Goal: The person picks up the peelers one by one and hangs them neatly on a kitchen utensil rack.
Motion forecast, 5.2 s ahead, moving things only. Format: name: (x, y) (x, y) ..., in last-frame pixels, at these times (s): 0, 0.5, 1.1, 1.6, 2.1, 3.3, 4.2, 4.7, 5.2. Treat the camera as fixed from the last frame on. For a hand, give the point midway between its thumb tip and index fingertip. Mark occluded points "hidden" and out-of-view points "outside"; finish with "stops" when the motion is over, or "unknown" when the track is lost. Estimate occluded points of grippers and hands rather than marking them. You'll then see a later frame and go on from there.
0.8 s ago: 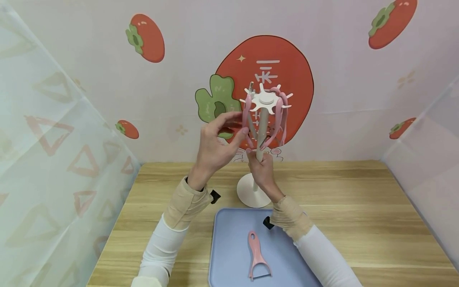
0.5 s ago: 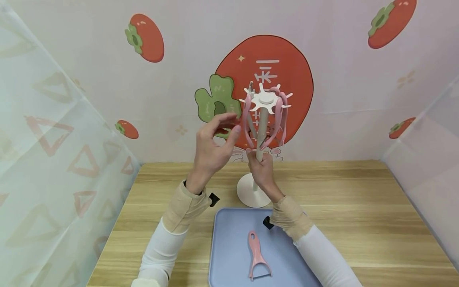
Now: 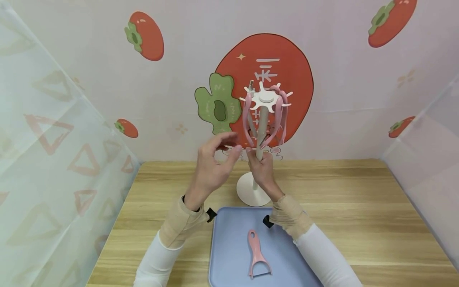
pink Y-shaped peeler: (257, 254) (257, 254) (257, 254) (257, 254) (257, 254) (256, 253) (252, 248) (249, 243) (243, 229)
left hand: (236, 141) (240, 157) (242, 182) (239, 200) (244, 221) (253, 244) (250, 245) (249, 239) (246, 225)

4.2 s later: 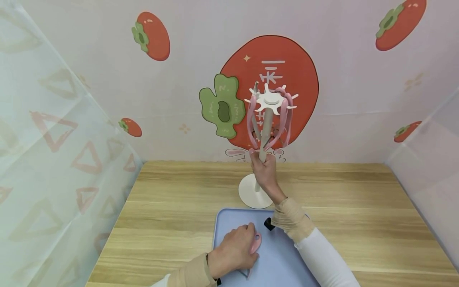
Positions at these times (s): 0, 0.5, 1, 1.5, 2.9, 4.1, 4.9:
pink Y-shaped peeler: (253, 250) (251, 245) (245, 231) (241, 210) (241, 152) (256, 126) (260, 126)
left hand: (251, 247) (251, 241) (248, 226) (241, 204) (240, 147) (254, 121) (257, 123)

